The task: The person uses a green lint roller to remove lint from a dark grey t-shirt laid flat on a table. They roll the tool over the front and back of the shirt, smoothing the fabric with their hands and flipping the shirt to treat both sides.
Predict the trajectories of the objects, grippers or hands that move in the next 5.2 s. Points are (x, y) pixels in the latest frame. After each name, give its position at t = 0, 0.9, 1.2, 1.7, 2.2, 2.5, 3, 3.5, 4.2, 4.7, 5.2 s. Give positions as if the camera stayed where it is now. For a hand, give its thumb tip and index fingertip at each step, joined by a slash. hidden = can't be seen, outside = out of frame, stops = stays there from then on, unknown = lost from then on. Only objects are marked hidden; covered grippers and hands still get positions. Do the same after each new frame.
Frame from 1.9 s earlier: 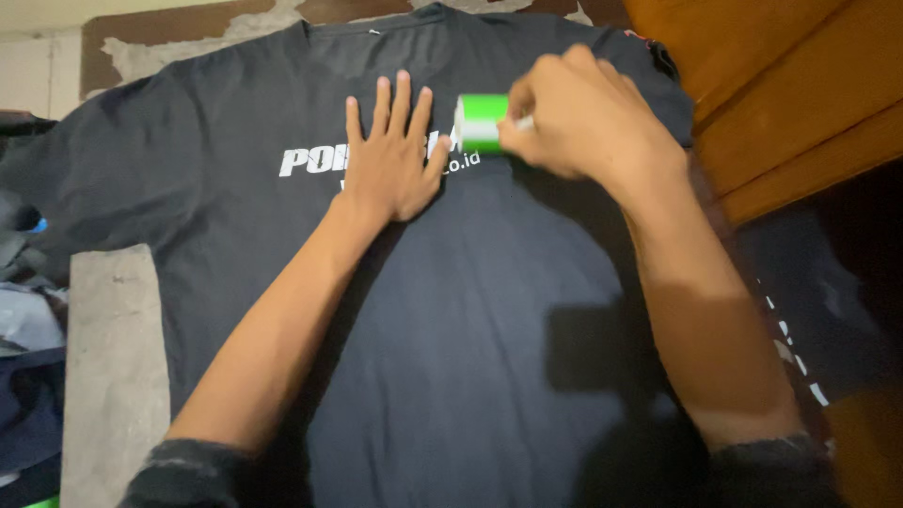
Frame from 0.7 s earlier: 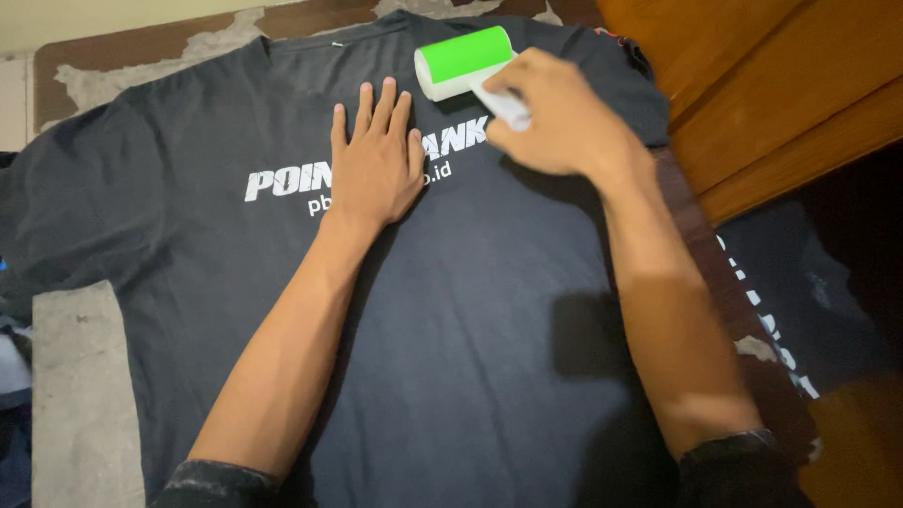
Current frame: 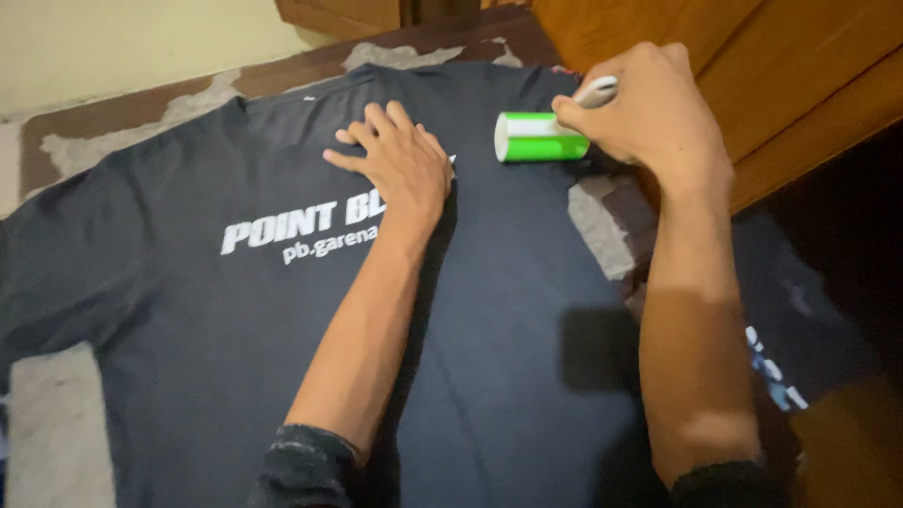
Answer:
green lint roller with white handle: (545, 133) (537, 106) (516, 170) (512, 184) (512, 184) (512, 184) (512, 184) (512, 184) (522, 200) (552, 163) (554, 105)
dark grey Point Blank t-shirt: (364, 327) (364, 327) (364, 327) (353, 312) (349, 314) (349, 317) (352, 321) (359, 315) (374, 315) stops
left hand: (421, 129)/(395, 124) (447, 91)/(454, 77) (455, 104)/(462, 87) (467, 107)/(472, 93) (444, 100)/(430, 61) (418, 106)/(402, 67) (416, 109)/(398, 69) (479, 134)/(471, 93) (477, 135)/(475, 96) (494, 150)/(504, 121) (491, 145)/(468, 99)
right hand: (557, 109)/(572, 97) (574, 141)/(559, 131) (560, 164)/(542, 160) (552, 112)/(583, 77) (535, 111)/(568, 67) (509, 110)/(541, 65) (558, 112)/(573, 83) (557, 133)/(586, 95) (562, 233)/(547, 198) (597, 186)/(585, 152) (572, 118)/(581, 100)

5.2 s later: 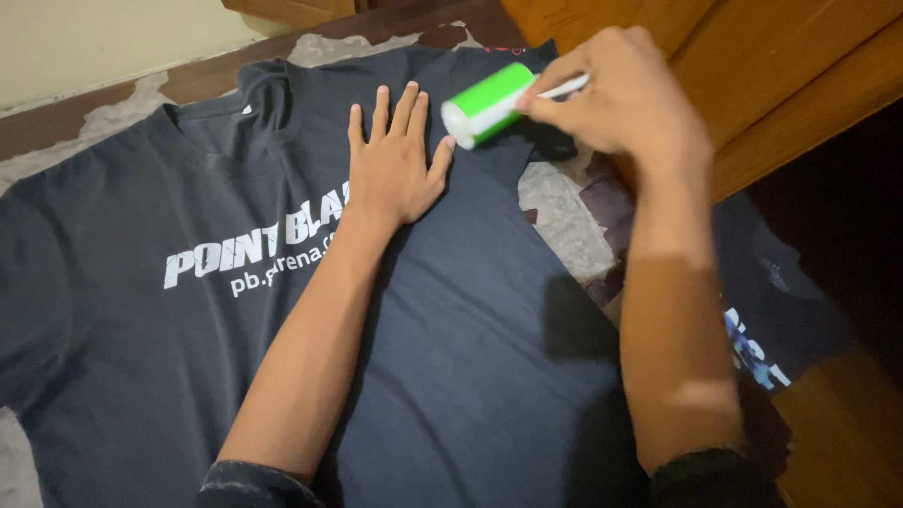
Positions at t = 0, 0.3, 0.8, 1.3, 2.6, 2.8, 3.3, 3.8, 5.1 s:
green lint roller with white handle: (497, 106) (469, 78) (524, 97) (541, 94) (496, 83) (494, 117) (459, 72) (458, 72) (490, 69)
left hand: (447, 142)/(419, 94) (451, 143)/(399, 91) (462, 143)/(440, 108) (515, 185)/(523, 172) (453, 143)/(424, 89) (457, 147)/(414, 83) (443, 138)/(409, 87) (442, 129)/(400, 83) (460, 146)/(432, 97)
right hand: (528, 109)/(537, 89) (493, 110)/(501, 89) (556, 86)/(574, 77) (572, 72)/(594, 70) (521, 89)/(526, 69) (544, 104)/(545, 85) (477, 91)/(486, 75) (474, 89)/(484, 69) (512, 77)/(522, 59)

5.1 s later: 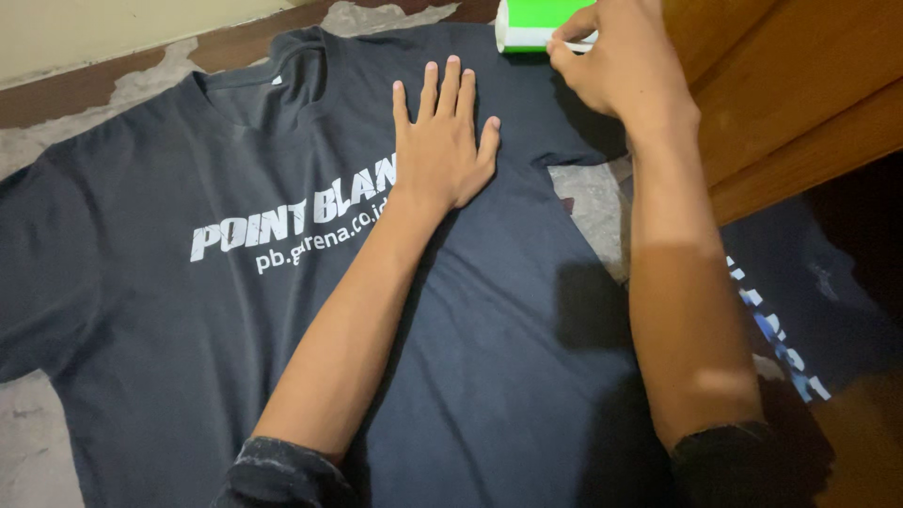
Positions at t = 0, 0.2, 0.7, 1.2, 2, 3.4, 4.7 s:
green lint roller with white handle: (545, 28) (549, 59) (552, 69) (569, 129) (551, 90) (496, 29) (523, 47)
right hand: (552, 50)/(562, 31) (571, 70)/(583, 45) (572, 85)/(577, 61) (595, 112)/(595, 90) (572, 87)/(576, 69) (513, 56)/(517, 26) (533, 71)/(542, 47)

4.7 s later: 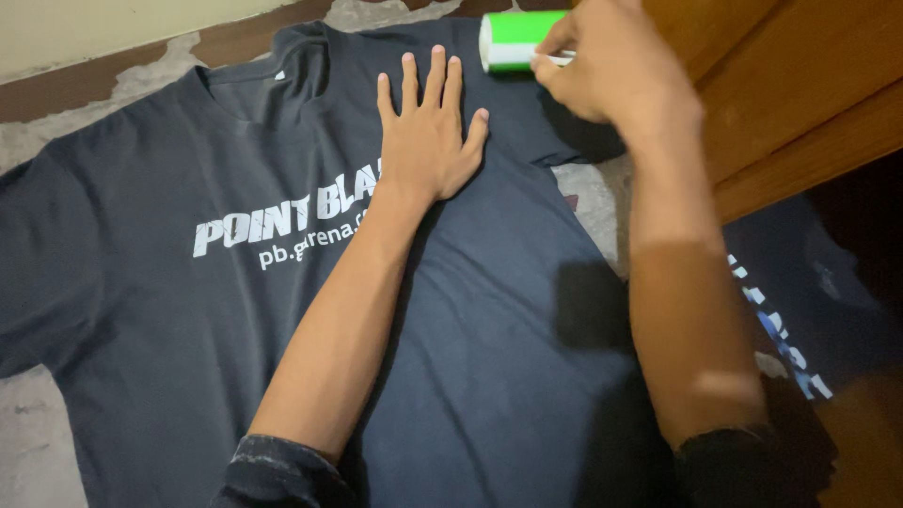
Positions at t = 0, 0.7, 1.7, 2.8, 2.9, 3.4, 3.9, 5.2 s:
green lint roller with white handle: (528, 44) (526, 45) (545, 64) (585, 116) (585, 104) (585, 117) (549, 24) (530, 30)
right hand: (538, 68)/(547, 44) (532, 68)/(544, 43) (559, 76)/(568, 52) (597, 86)/(609, 70) (599, 86)/(609, 72) (607, 96)/(613, 85) (555, 47)/(566, 26) (539, 47)/(545, 23)

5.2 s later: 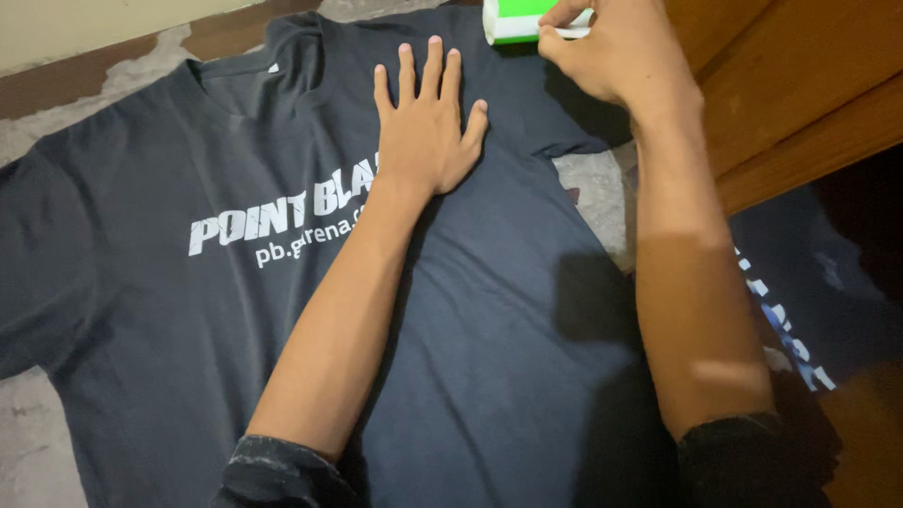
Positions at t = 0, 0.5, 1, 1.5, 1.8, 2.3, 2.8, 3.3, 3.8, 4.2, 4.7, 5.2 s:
green lint roller with white handle: (532, 20) (543, 76) (508, 46) (495, 17) (515, 40) (526, 67) (529, 75) (527, 72) (492, 17) (507, 50) (518, 70) (501, 44)
left hand: (479, 107)/(449, 51) (464, 99)/(438, 46) (463, 99)/(433, 47) (466, 98)/(430, 46) unknown
right hand: (541, 37)/(547, 13) (580, 66)/(585, 49) (533, 50)/(544, 31) (514, 34)/(517, 13) (545, 53)/(557, 34) (561, 71)/(570, 52) (557, 78)/(564, 58) (557, 72)/(564, 52) (502, 38)/(510, 17) (528, 64)/(533, 37) (551, 72)/(557, 51) (521, 65)/(525, 37)

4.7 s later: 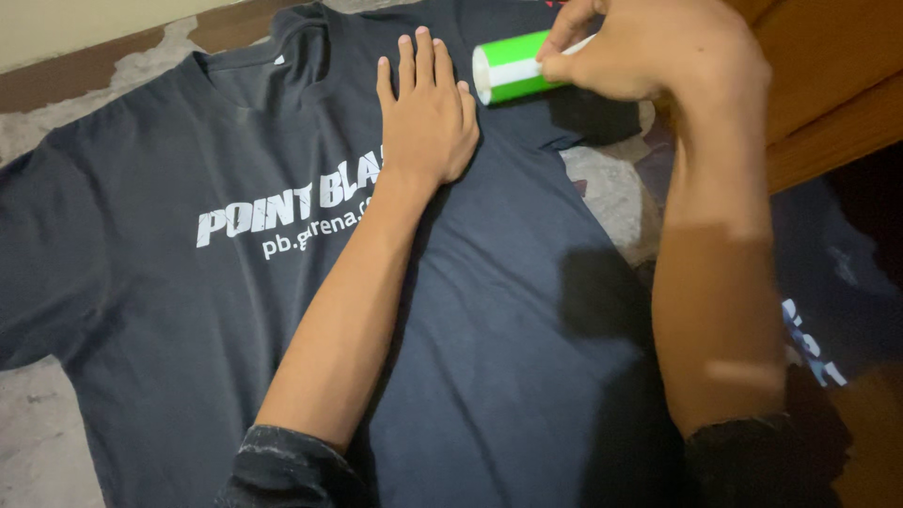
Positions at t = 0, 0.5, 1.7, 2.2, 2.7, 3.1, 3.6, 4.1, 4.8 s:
green lint roller with white handle: (525, 68) (508, 42) (528, 28) (549, 74) (544, 71) (524, 20) (525, 28) (537, 65) (530, 50)
right hand: (559, 69)/(564, 48) (528, 62)/(532, 34) (541, 52)/(544, 25) (569, 71)/(573, 48) (567, 68)/(572, 47) (539, 45)/(545, 20) (539, 47)/(547, 21) (558, 62)/(566, 42) (555, 54)/(558, 32)

